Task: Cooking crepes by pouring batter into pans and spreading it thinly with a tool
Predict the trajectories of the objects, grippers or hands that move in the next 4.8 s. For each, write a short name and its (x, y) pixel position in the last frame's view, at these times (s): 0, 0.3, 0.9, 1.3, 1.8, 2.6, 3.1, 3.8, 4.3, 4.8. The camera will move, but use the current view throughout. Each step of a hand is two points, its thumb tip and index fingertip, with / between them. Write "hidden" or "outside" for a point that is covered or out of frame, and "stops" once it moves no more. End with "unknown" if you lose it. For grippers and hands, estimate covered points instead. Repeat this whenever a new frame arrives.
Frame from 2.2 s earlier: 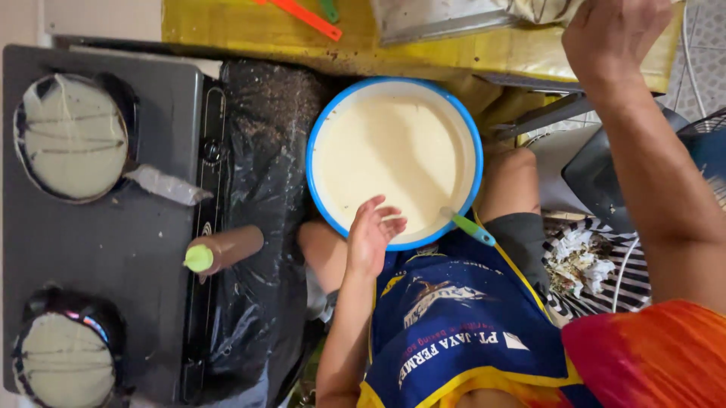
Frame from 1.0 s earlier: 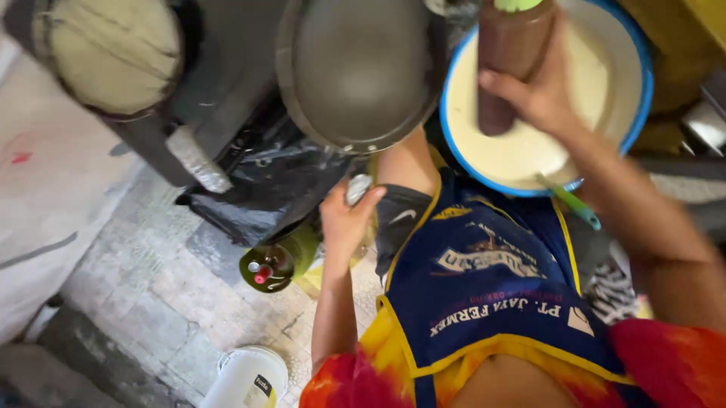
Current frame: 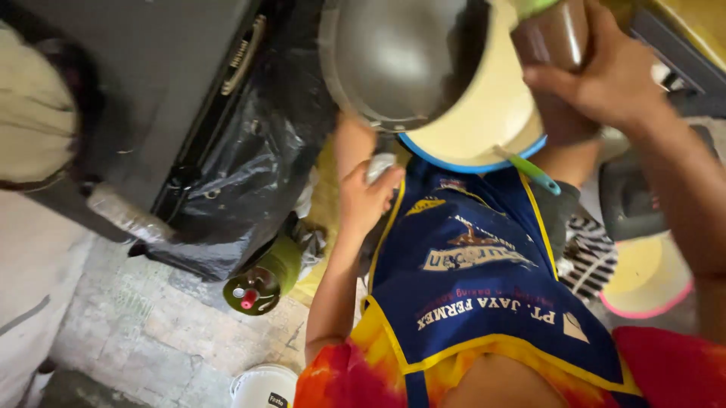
black crepe pan with wrapped handle: (403, 54) (76, 88) (452, 80) (458, 63) (478, 50) (457, 35) (514, 91) (562, 78) (533, 72) (505, 81)
chocolate squeeze bottle with green cap: (556, 62) (316, 36) (309, 33) stops
ladle with green handle: (526, 169) (527, 160) (527, 142) (607, 97) (557, 78) (569, 81) (553, 83) (611, 60) (618, 76) (533, 134)
left hand: (398, 171)/(385, 180) (304, 213)/(292, 213) (412, 170)/(399, 181) (404, 147)/(379, 154) (429, 111)/(416, 137) (449, 135)/(451, 146) (462, 138)/(445, 149) (467, 173)/(457, 177) (449, 162)/(435, 166) (409, 151)/(400, 138)
right hand: (521, 76)/(575, 17) (306, 74)/outside (562, 141)/(558, 151) (677, 142)/(677, 122) (611, 138)/(633, 99) (657, 137)/(652, 124) (600, 152)/(612, 119) (641, 149)/(667, 112) (632, 144)/(657, 121) (572, 167)/(566, 158)

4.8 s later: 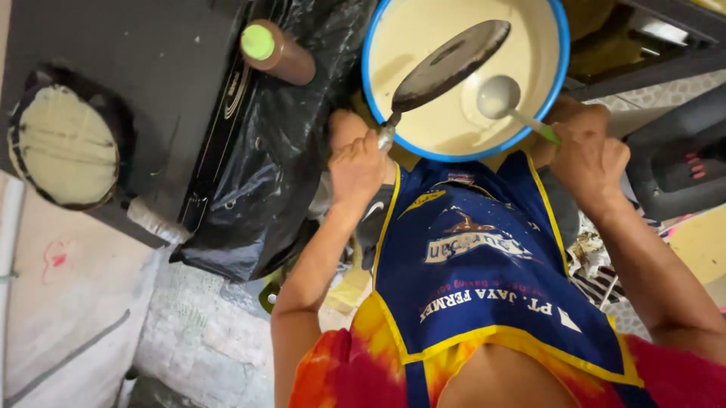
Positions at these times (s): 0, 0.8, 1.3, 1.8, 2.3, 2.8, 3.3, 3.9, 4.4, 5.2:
black crepe pan with wrapped handle: (451, 66) (397, 70) (227, 79) (80, 168) (86, 155) stops
black crepe pan with wrapped handle: (66, 145) (66, 145) (93, 193) (290, 28) outside outside (220, 34) (247, 139) (474, 103) (274, 100)
chocolate squeeze bottle with green cap: (279, 53) (279, 53) (279, 53) (279, 53) (279, 53) (279, 53) (316, 47) (358, 41) (523, 77) (401, 48)
ladle with green handle: (517, 114) (528, 148) stops
left hand: (382, 145)/(371, 133) (393, 159)/(392, 161) (277, 179)/(275, 183) (155, 201)/(171, 191) (269, 214)/(297, 208) (304, 175)/(328, 178) (394, 176)/(349, 144) (318, 228)/(319, 236) (435, 186)/(428, 198) (333, 208)/(336, 214)
right hand: (559, 141)/(555, 133) (321, 210)/(313, 195) (60, 234)/(75, 240) (413, 108)/(370, 94) outside outside (378, 138)/(358, 154) (366, 46)/(378, 38) (510, 122)/(539, 72) (385, 64)/(409, 3)

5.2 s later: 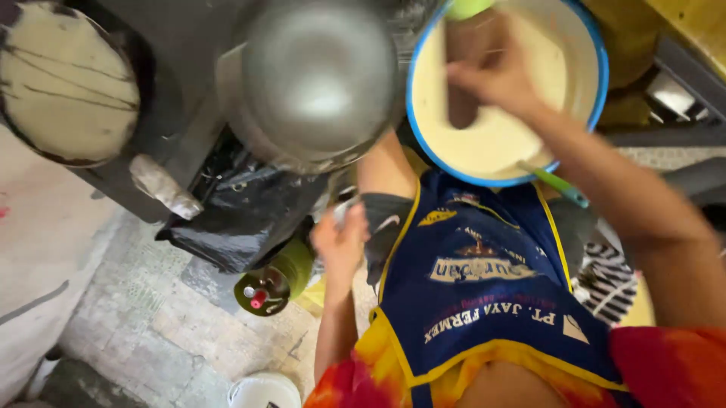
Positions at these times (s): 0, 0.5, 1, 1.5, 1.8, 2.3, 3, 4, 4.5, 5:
black crepe pan with wrapped handle: (318, 82) (361, 85) (482, 110) (464, 85) (459, 66) (449, 71) (504, 110) (505, 94) (502, 95) (489, 90)
chocolate squeeze bottle with green cap: (468, 59) (393, 60) (320, 61) stops
ladle with green handle: (554, 182) (572, 159) (594, 130) (585, 138) (578, 97) (570, 92) (566, 107) (607, 94) (569, 145) (539, 173)
left hand: (358, 209)/(359, 216) (387, 222)/(378, 230) (436, 184)/(412, 193) (425, 148)/(402, 162) (427, 130)/(416, 150) (438, 167)/(445, 176) (465, 175)/(451, 183) (452, 178)/(448, 188) (426, 168)/(415, 151) (430, 159)/(419, 148)
right hand: (449, 71)/(487, 15) (453, 152)/(458, 127) (627, 155)/(627, 157) (651, 183)/(658, 151) (623, 151)/(636, 122) (632, 150)/(635, 122) (606, 171)/(616, 143) (637, 168)/(655, 138) (602, 176)/(598, 168) (572, 191)/(562, 187)

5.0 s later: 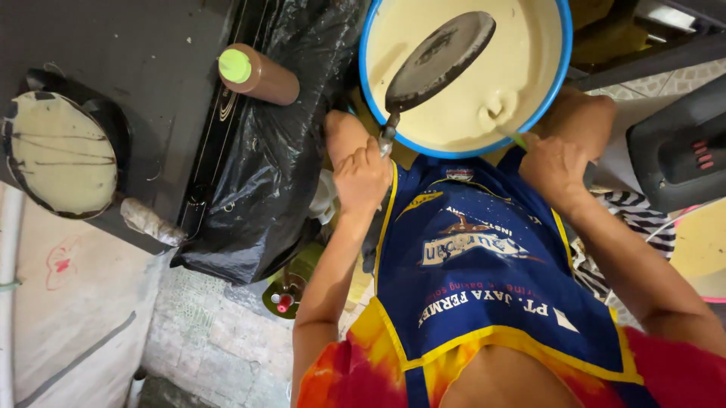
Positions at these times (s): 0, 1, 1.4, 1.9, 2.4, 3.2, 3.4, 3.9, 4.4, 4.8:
black crepe pan with wrapped handle: (440, 61) (425, 71) outside outside outside outside outside hidden hidden hidden
black crepe pan with wrapped handle: hidden outside outside outside outside outside (222, 35) (190, 162) (485, 95) (485, 86)
chocolate squeeze bottle with green cap: (259, 76) (259, 76) (259, 76) (259, 76) (259, 76) (259, 76) (267, 74) (290, 67) (534, 69) (554, 117)
ladle with green handle: (510, 134) (531, 152) stops
left hand: (383, 146)/(371, 137) (395, 157)/(381, 165) (333, 69)/(342, 88) outside (309, 51)/(362, 38) (486, 107)/(457, 62) (389, 171)/(354, 138) (300, 236)/(302, 245) (445, 192)/(433, 203) (448, 183)/(438, 194)
right hand: (548, 144)/(539, 142) outside outside outside outside (490, 79)/(483, 99) (370, 117)/(381, 149) (283, 83)/(291, 29) (518, 110)/(558, 64) (533, 131)/(580, 90)

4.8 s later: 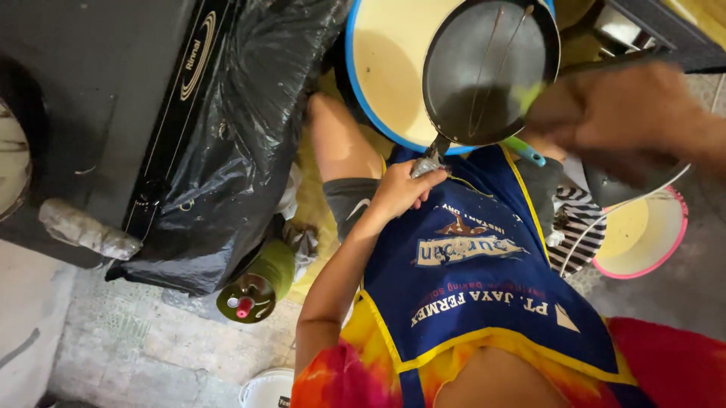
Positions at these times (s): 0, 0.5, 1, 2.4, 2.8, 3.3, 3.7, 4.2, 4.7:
black crepe pan with wrapped handle: (490, 70) (221, 86) (359, 61) (438, 49) (430, 50) (426, 31) outside outside (474, 56)
chocolate squeeze bottle with green cap: (561, 108) outside (244, 4) stops
ladle with green handle: (522, 148) (522, 148) (522, 148) (491, 120) (567, 51) (523, 54) outside (513, 27) (524, 45)
left hand: (445, 172)/(432, 184) (318, 210)/(315, 224) (364, 206)/(355, 214) (392, 147)/(365, 157) (381, 144)/(354, 152) (389, 110)/(379, 133) (368, 90)/(368, 119) (417, 113)/(416, 129) (437, 128)/(421, 141)
right hand: (542, 121)/(582, 82) (323, 31)/outside outside (508, 133)/(508, 131) (625, 80)/(625, 79) (599, 103)/(608, 66) (595, 62)/(597, 26) (611, 92)/(593, 68) (576, 107)/(590, 71)

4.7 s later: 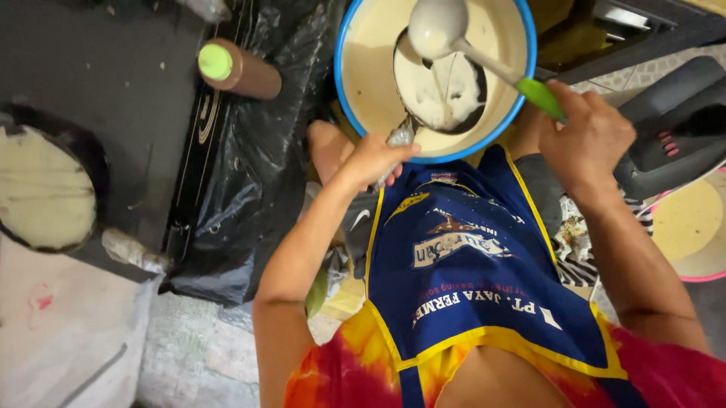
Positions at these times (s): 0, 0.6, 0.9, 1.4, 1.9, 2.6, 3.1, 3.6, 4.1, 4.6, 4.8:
black crepe pan with wrapped handle: (43, 189) (43, 189) (43, 189) (43, 189) (43, 189) (43, 189) (43, 189) (43, 189) (43, 189) (81, 222) (81, 229)
black crepe pan with wrapped handle: (440, 82) (471, 54) (476, 56) (460, 59) (464, 53) (436, 42) (429, 46) (437, 63) (392, 40) (307, 63) (206, 106)
ladle with green handle: (485, 65) (520, 32) (518, 21) (539, 16) (561, 15) (562, 48) (562, 50) (496, 120) (470, 152) (430, 205) (430, 205)
left hand: (417, 148)/(405, 161) (430, 167)/(421, 175) (430, 169)/(425, 178) (416, 169)/(409, 175) (405, 163)/(397, 171) (397, 155)/(392, 166) (394, 153)/(388, 166) (372, 158)/(352, 160) (376, 153)/(366, 164) (292, 177)/(302, 185) (229, 199)/(243, 203)
right hand: (551, 113)/(556, 78) (589, 111)/(583, 74) (586, 99)/(579, 64) (600, 101)/(601, 53) (614, 107)/(612, 70) (617, 143)/(614, 111) (607, 134)/(616, 102) (534, 149)/(519, 131) (477, 145)/(505, 134) (128, 242)/(145, 244) (68, 259)/(82, 267)

